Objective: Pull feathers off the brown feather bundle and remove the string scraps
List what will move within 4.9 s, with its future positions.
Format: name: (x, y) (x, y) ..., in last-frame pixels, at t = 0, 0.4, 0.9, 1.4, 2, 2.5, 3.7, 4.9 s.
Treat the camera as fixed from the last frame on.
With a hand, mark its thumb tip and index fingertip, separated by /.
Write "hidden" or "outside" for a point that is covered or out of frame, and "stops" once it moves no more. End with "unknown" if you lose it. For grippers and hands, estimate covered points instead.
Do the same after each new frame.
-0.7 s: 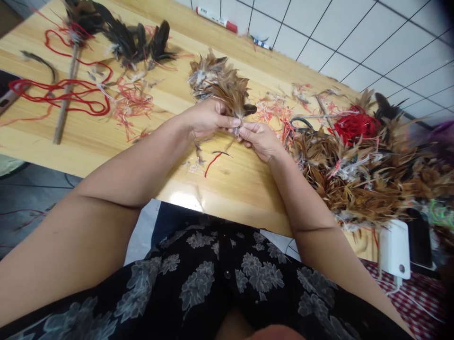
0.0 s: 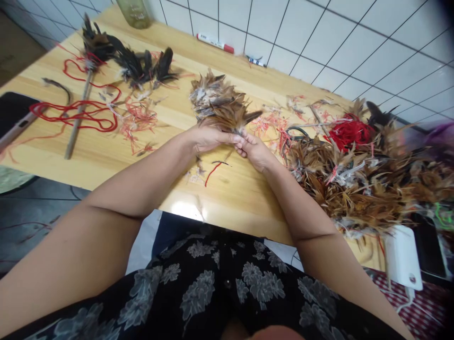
small brown feather bunch: (235, 118) (232, 113) (244, 108) (239, 112) (242, 108) (280, 96) (247, 113) (244, 111)
left hand: (248, 143)/(242, 138) (227, 99)/(215, 102) (253, 129)/(242, 134) (253, 130)/(243, 138) (240, 130)/(237, 123) (241, 139)/(246, 138) (251, 127)/(238, 127) (256, 130)/(242, 132)
right hand: (230, 137)/(239, 144) (225, 132)/(239, 144) (234, 126)/(246, 136) (229, 131)/(241, 141) (235, 125)/(248, 137) (261, 110)/(269, 125) unknown

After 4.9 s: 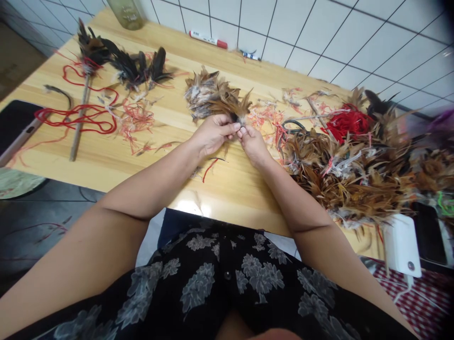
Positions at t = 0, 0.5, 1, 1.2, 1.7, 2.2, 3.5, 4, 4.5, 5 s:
small brown feather bunch: (238, 107) (233, 106) (233, 108) (233, 109) (260, 100) (258, 102) (249, 102) (243, 107) (238, 106) (247, 100)
left hand: (251, 125)/(236, 128) (251, 122)/(232, 127) (246, 129)/(233, 129) (246, 127)/(234, 128) (206, 112)/(203, 105) (215, 118)/(207, 117) (244, 121)/(228, 124) (243, 126)/(233, 128) (249, 126)/(230, 125) (222, 104)/(213, 104)
right hand: (231, 120)/(241, 135) (225, 120)/(233, 139) (225, 130)/(233, 139) (228, 124)/(236, 138) (251, 125)/(254, 126) (251, 124)/(253, 127) (243, 119)/(246, 130) (235, 121)/(239, 134) (230, 123)/(240, 138) (235, 114)/(244, 129)

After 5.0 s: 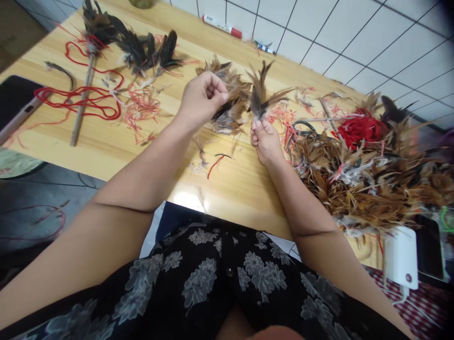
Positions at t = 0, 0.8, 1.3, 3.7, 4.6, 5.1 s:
small brown feather bunch: (260, 96) (265, 96) (263, 97) (252, 103) (249, 104) (247, 104)
left hand: (233, 99)/(224, 98) (220, 129)/(224, 127) (238, 123)/(226, 120) (252, 114)/(236, 121) (249, 128)/(240, 126) (249, 126)/(241, 124)
right hand: (246, 110)/(254, 127) (253, 113)/(258, 126) (252, 110)/(257, 127) (242, 113)/(249, 131) (244, 118)/(245, 132) (243, 120)/(243, 133)

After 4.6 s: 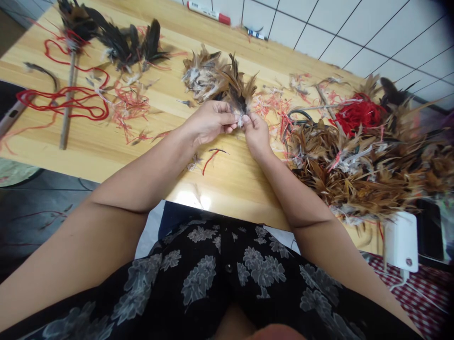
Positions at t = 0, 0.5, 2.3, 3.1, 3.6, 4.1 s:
small brown feather bunch: (240, 94) (239, 95) (238, 99) (247, 98) (249, 104) (231, 107)
left hand: (243, 120)/(233, 119) (242, 118)/(234, 116) (247, 120)/(236, 120) (244, 121)/(237, 119) (244, 115)/(238, 120) (245, 100)/(235, 112)

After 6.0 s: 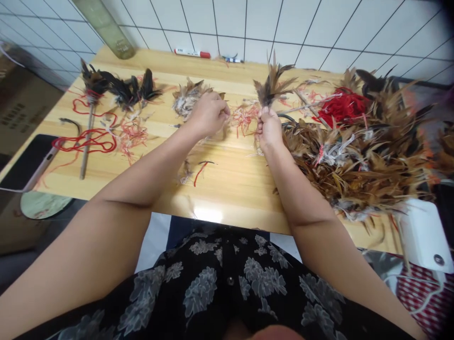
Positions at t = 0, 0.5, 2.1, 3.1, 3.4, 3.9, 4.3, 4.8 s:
small brown feather bunch: (270, 89) (263, 89) (228, 98) (243, 104) (236, 117) (192, 160) (205, 149) (217, 139)
thin pink string: hidden hidden (216, 134) (219, 147) (217, 150) (197, 115) (243, 120) (224, 119)
left hand: (223, 118)/(226, 119) (224, 111)/(223, 110) (206, 99)/(202, 103) (204, 116)/(205, 121) (220, 137)/(220, 143) (190, 91)/(191, 98) (226, 137)/(230, 142) (222, 117)/(218, 127)
right hand: (257, 92)/(261, 116) (256, 94)/(254, 116) (217, 128)/(229, 127) (248, 108)/(252, 119) (245, 120)/(243, 126) (201, 145)/(208, 155) unknown

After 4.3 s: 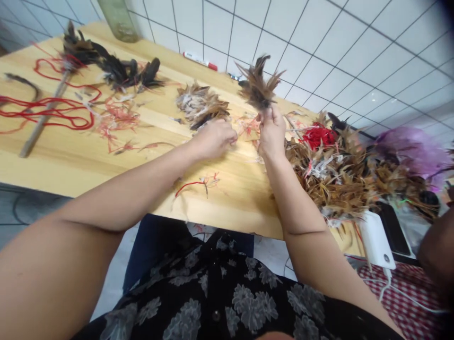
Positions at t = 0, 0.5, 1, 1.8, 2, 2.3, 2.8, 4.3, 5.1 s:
small brown feather bunch: (207, 147) (218, 141) (230, 104) (206, 155) (240, 104) (247, 104) (236, 110) (231, 118) (232, 110)
thin pink string: (246, 128) (232, 123) (228, 123) (220, 125) (229, 127) (241, 130) (235, 129) (228, 126) (228, 130)
left hand: (227, 141)/(230, 146) (235, 119)/(228, 128) unknown

